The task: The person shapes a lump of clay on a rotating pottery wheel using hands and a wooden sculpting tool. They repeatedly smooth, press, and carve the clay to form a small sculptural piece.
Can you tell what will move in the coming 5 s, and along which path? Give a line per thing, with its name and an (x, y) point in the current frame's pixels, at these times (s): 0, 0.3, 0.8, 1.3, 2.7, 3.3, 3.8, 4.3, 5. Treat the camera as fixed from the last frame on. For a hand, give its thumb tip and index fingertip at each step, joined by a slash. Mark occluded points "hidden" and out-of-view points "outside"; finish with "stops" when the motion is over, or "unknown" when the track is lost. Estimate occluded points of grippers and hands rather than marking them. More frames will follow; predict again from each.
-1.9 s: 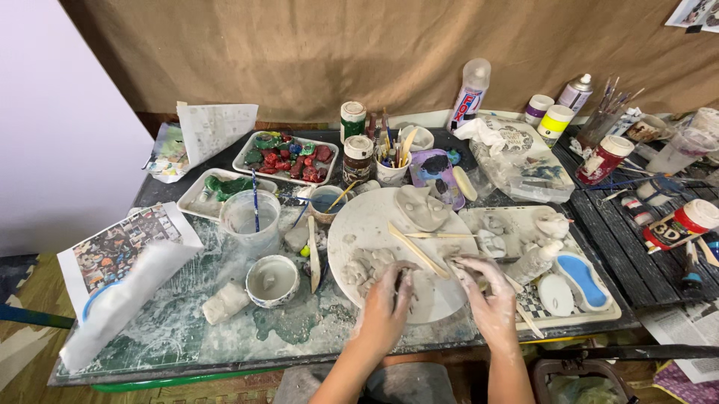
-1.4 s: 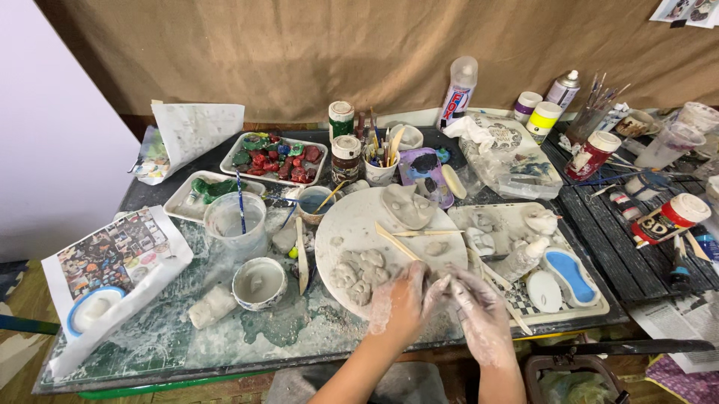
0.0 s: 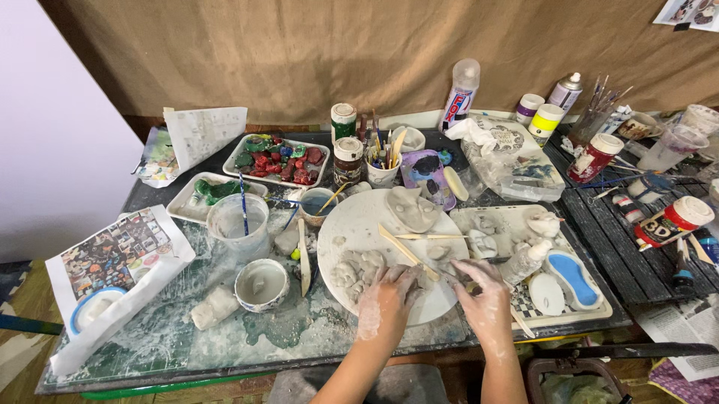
small rolled clay piece: hidden hidden hidden (215, 309) (338, 283) (389, 285) (377, 288) (408, 282) (414, 283)
left hand: (415, 294)/(418, 269) (415, 301)/(412, 278) (394, 302)/(384, 283) (209, 324)/(205, 304) (311, 257)/(347, 232) (399, 263)/(421, 265) (378, 245)/(404, 236) (391, 258)/(409, 251) (407, 265)/(407, 227)
right hand: (455, 283)/(455, 258) (433, 287)/(427, 263) (431, 279)/(432, 262) (285, 288)/(284, 275) (327, 288)/(318, 245) (378, 286)/(363, 238) (365, 299)/(356, 261) (395, 272)/(390, 226) (419, 250)/(434, 212)

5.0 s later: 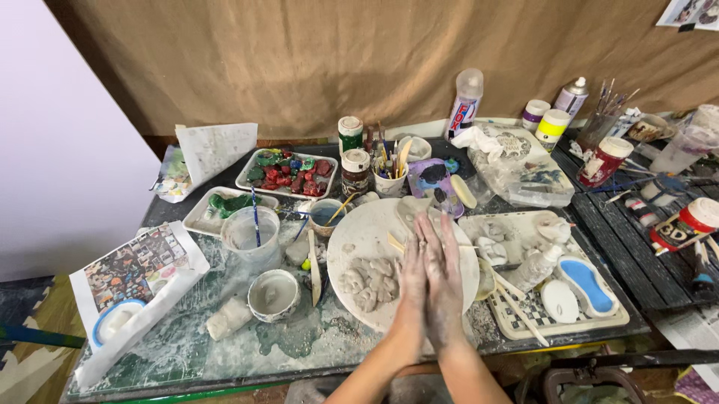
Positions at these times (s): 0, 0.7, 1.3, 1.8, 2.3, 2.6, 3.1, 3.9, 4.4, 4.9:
small rolled clay piece: (427, 286) (406, 293) (403, 301) (409, 291) (417, 287) (400, 302) (408, 299) (423, 295) (413, 299) (407, 303)
left hand: (420, 268)/(419, 231) (404, 271)/(414, 253) (405, 258)/(422, 238) (418, 273)/(434, 257) (378, 254)/(394, 230) (379, 256)/(396, 235) (406, 285)/(431, 282) (409, 270)/(438, 268) (382, 257)/(437, 252) (357, 258)/(429, 248)
right hand: (431, 254)/(445, 216) (406, 285)/(396, 226) (386, 342)/(391, 257) (392, 315)/(389, 232) (410, 292)/(408, 269) (404, 316)/(392, 298) (394, 285)/(385, 227) (396, 281)/(403, 228) (402, 310)/(397, 260) (403, 321)/(398, 271)

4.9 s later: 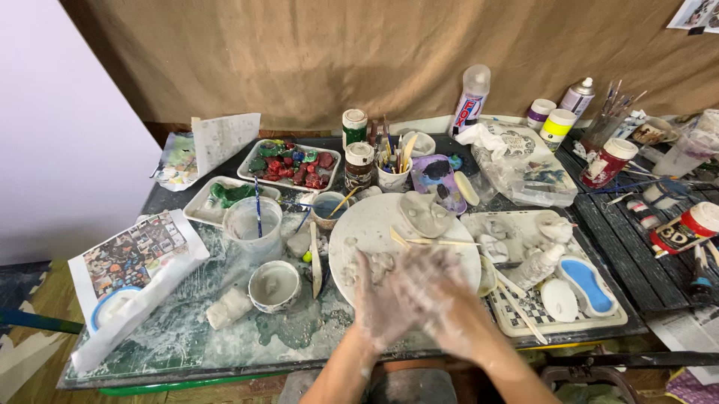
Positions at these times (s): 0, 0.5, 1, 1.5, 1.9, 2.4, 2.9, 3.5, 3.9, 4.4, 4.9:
small rolled clay piece: (407, 297) (403, 299) (402, 299) (427, 273) (425, 280) (416, 291) (427, 298) (410, 297) (404, 302) (409, 299) (399, 300)
left hand: (358, 252)/(429, 243) (352, 251)/(426, 244) (358, 247)/(422, 246) (358, 255)/(431, 252) (378, 263)/(424, 258) (391, 275)/(420, 268) (427, 308)/(437, 297) (420, 313)/(419, 293) (420, 323)/(421, 303) (411, 302)/(417, 304) (410, 310)/(412, 292)
right hand: (402, 315)/(399, 265) (400, 333)/(393, 283) (394, 332)/(390, 284) (438, 302)/(430, 262) (432, 293)/(437, 256) (426, 297)/(429, 256) (424, 304)/(416, 281) (421, 309)/(412, 293) (412, 318)/(406, 296) (416, 313)/(414, 291) (413, 309)/(405, 295)

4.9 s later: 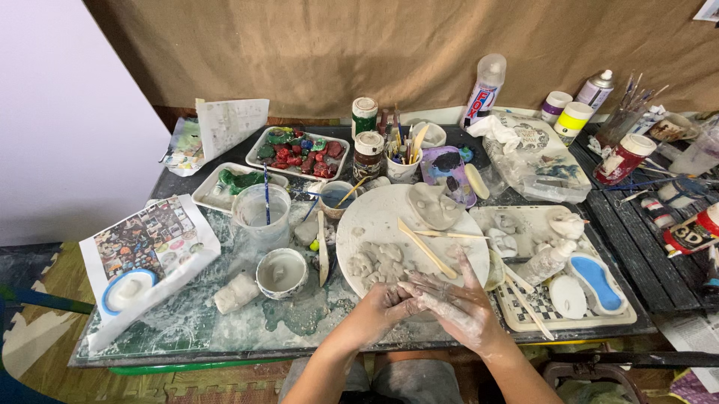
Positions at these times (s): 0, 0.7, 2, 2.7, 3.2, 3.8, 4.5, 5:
small rolled clay piece: (407, 292) (409, 291) (410, 287) (406, 285) (402, 295) (414, 293) (425, 289) (418, 276)
left hand: (417, 302)/(420, 285) (416, 300)/(423, 291) (407, 298)/(413, 276) (403, 298)/(398, 260) (393, 313)/(377, 266) (398, 314)/(389, 283) (422, 305)/(423, 289) (415, 284)/(415, 268)
right hand: (421, 301)/(413, 287) (419, 300)/(438, 270) (423, 299)/(439, 258) (425, 299)/(431, 274) (402, 309)/(405, 287) (412, 311)/(418, 279) (426, 289)/(435, 271) (463, 276)/(458, 258)

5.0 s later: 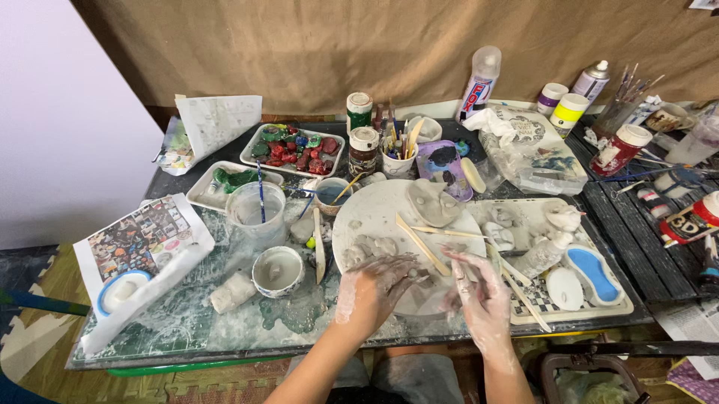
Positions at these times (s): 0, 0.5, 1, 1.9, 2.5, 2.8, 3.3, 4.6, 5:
flower-shaped clay sculpture: (372, 254) (372, 254) (372, 254) (372, 254) (364, 268) (366, 268) (366, 269) (370, 276) (368, 275)
small rolled clay piece: (416, 274) (405, 276) (413, 283) (388, 271) hidden hidden hidden hidden hidden
left hand: (412, 281)/(412, 265) (405, 279)/(407, 265) (412, 293)/(416, 292) (365, 292)/(350, 259) (382, 292)/(354, 245) (381, 294)/(352, 248) (384, 294)/(354, 252) (385, 296)/(355, 257) (379, 298)/(357, 258)
right hand: (461, 272)/(455, 255) (436, 280)/(431, 259) (419, 301)/(414, 277) (416, 288)/(411, 269) (382, 276)/(376, 254) (385, 290)/(375, 266) (388, 285)/(376, 258) (389, 288)/(377, 259) (378, 303)/(378, 278)

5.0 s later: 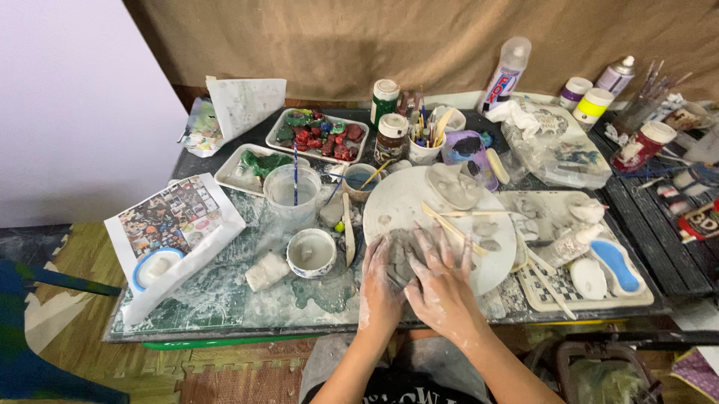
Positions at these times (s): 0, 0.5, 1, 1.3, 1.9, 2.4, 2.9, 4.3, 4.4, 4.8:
left hand: (409, 279)/(389, 239) (412, 278)/(386, 237) (415, 286)/(386, 238) (410, 284)/(389, 237) (401, 278)/(384, 237) (418, 288)/(379, 237) (411, 278)/(382, 232) (425, 287)/(416, 245) stops
right hand: (411, 283)/(410, 259) (410, 287)/(412, 255) (415, 283)/(414, 249) (410, 289)/(413, 252) (404, 289)/(410, 259) (465, 287)/(462, 245) (471, 266)/(474, 246) (427, 296)/(424, 268) (428, 295)/(425, 265) (438, 295)/(428, 271)

